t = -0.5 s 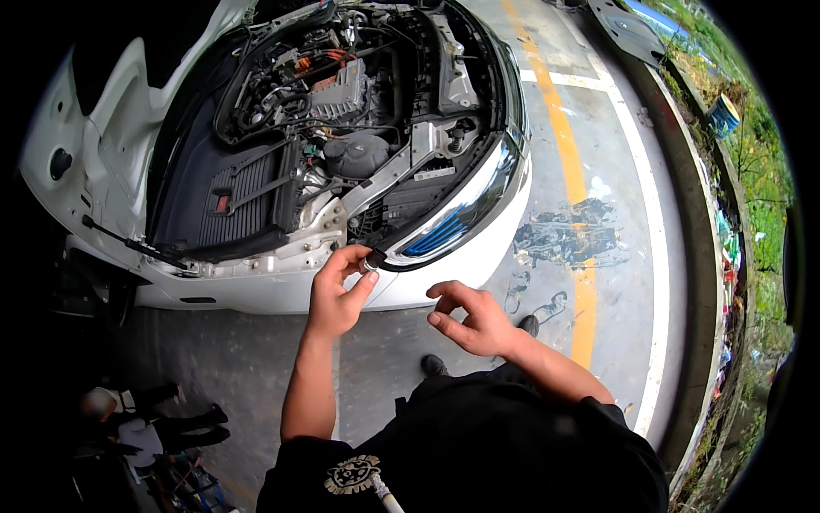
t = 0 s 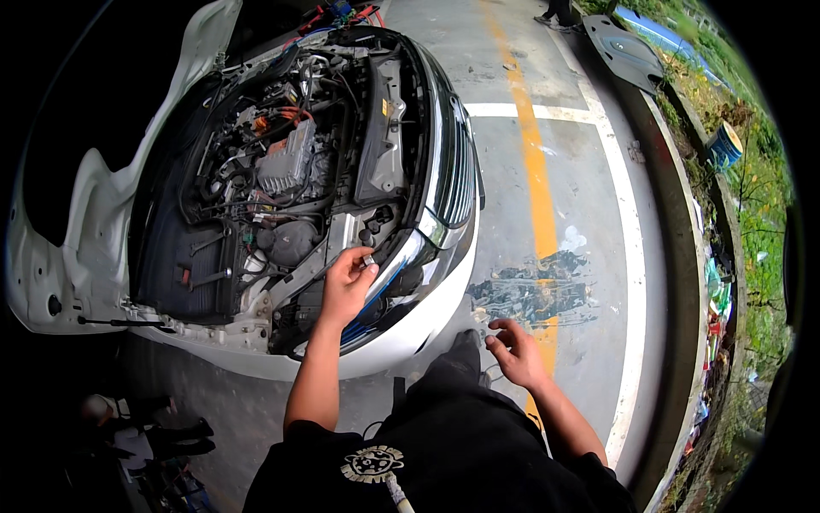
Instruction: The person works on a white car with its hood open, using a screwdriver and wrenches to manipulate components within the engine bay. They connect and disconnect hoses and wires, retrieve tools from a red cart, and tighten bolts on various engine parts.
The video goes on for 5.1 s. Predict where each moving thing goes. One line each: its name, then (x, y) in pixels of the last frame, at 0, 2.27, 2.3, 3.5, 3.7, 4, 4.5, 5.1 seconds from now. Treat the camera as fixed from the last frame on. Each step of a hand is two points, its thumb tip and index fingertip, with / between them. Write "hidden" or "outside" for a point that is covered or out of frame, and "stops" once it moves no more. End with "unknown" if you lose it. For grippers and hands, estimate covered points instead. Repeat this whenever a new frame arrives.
small black and silver sensor part: (368, 260) (357, 27) (357, 28) (332, 17) (331, 16) (339, 13) outside (473, 5)
left hand: (374, 267)/(371, 251) (360, 25)/(355, 29) (359, 26)/(354, 30) (337, 50)/(329, 54) (337, 47)/(334, 52) (370, 28)/(364, 31) (427, 14)/(427, 18) (502, 35)/(503, 39)
right hand: (489, 339)/(494, 328) (392, 17)/(389, 19) (385, 17)/(381, 19) (337, 15)/(330, 20) (334, 13)/(330, 18) (344, 11)/(340, 15) outside (468, 3)/(473, 7)

